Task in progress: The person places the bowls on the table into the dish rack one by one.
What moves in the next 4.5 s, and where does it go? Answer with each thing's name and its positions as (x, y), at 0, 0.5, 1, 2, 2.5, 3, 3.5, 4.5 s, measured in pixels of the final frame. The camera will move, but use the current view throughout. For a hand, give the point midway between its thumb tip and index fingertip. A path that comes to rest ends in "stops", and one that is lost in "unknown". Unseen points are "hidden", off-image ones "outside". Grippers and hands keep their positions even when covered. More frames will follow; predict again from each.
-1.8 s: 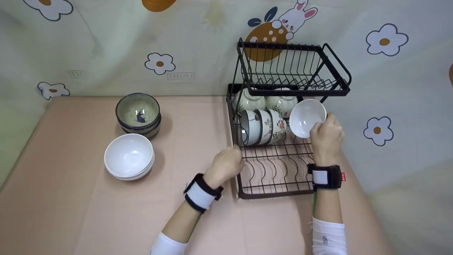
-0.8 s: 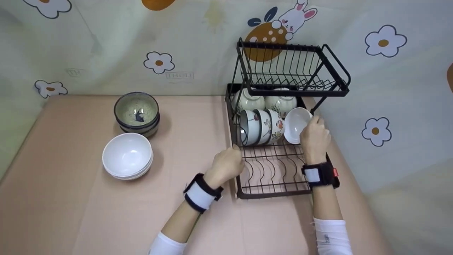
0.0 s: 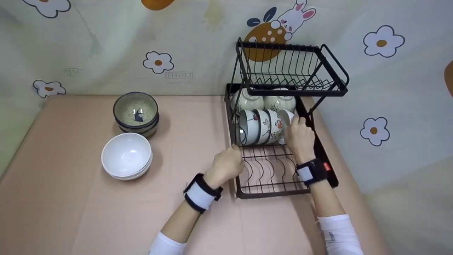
white bowl: (126, 154) (126, 154) (126, 154) (126, 154) (128, 154) (132, 153) (128, 154) (196, 136)
left hand: (234, 156) (235, 156) (225, 145) (121, 140) (103, 172) (108, 174) (107, 175) (171, 139)
right hand: (290, 122) (287, 125) (286, 121) (257, 139) (240, 171) (239, 185) (239, 185) (241, 156)

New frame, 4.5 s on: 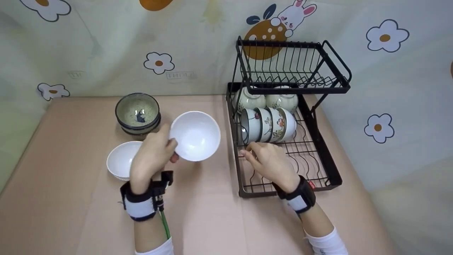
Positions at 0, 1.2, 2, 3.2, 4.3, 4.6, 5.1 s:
white bowl: (195, 136) (248, 142) (264, 136) (315, 128) (295, 122) stops
left hand: (172, 139) (226, 141) (235, 146) (235, 156) stops
right hand: (243, 155) (260, 140) (280, 133) (331, 125) (301, 115) (300, 118) (299, 118)

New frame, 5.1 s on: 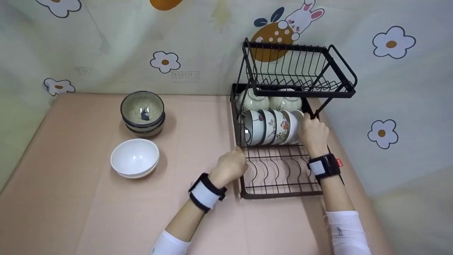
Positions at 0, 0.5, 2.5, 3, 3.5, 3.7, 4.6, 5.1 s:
white bowl: (134, 157) (134, 157) hidden hidden (136, 156) (135, 156) (140, 147) (166, 138)
right hand: (303, 121) (300, 123) (243, 173) stops

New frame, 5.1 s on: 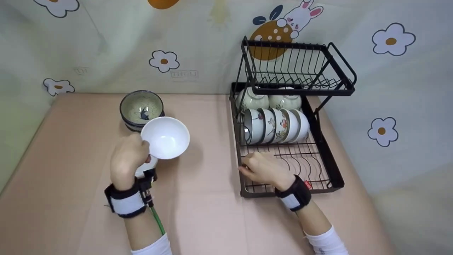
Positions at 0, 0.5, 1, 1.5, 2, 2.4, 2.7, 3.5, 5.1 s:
white bowl: (166, 137) (211, 135) (246, 141) (257, 144) (269, 151) (266, 160) (261, 163) stops
white bowl: (145, 164) (145, 164) (145, 164) (145, 164) (145, 164) (145, 164) (145, 164) (145, 164) (145, 151)
left hand: (143, 149) (188, 138) (224, 142) (238, 146) (240, 159) (239, 160) (239, 161) (192, 134) (122, 162)
right hand: (242, 172) (243, 157) (257, 138) (271, 136) (277, 138) (270, 147) (265, 149) (261, 150) (267, 148)

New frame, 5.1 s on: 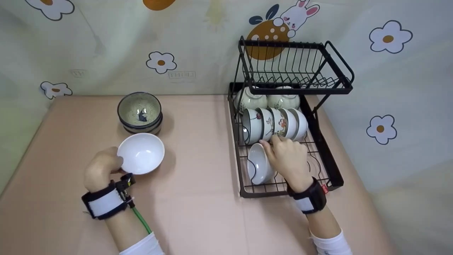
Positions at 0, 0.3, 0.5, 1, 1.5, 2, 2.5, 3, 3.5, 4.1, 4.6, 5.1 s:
white bowl: (141, 153) (169, 142) (185, 139) (231, 142) (254, 141) (281, 131) (297, 139) (281, 155) (274, 162) (273, 164) stops
left hand: (121, 164) (147, 147) (163, 142) (209, 143) (233, 144) (241, 147) (238, 157) (238, 157) (238, 157) (238, 157) (204, 131) (130, 119)
right hand: (266, 148) (261, 147) (259, 147) (255, 144) (269, 139) (301, 130) (316, 135) (293, 148) (276, 147) (272, 151) (269, 148) (268, 143)

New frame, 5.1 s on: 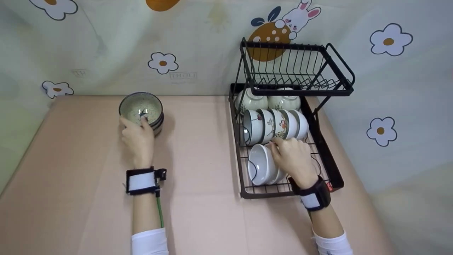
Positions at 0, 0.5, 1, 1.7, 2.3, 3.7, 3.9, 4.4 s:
gray-green bowl with blue fish design: (141, 110) (141, 110) (140, 112) (139, 111) (174, 106) (270, 141) (273, 140) (294, 134)
left hand: (131, 118) (127, 123) (122, 124) (122, 122) (154, 112) (249, 137) (252, 139) (245, 142)
right hand: (269, 144) (269, 144) (269, 144) (269, 144) (269, 139) (278, 138) (283, 137) (310, 129)

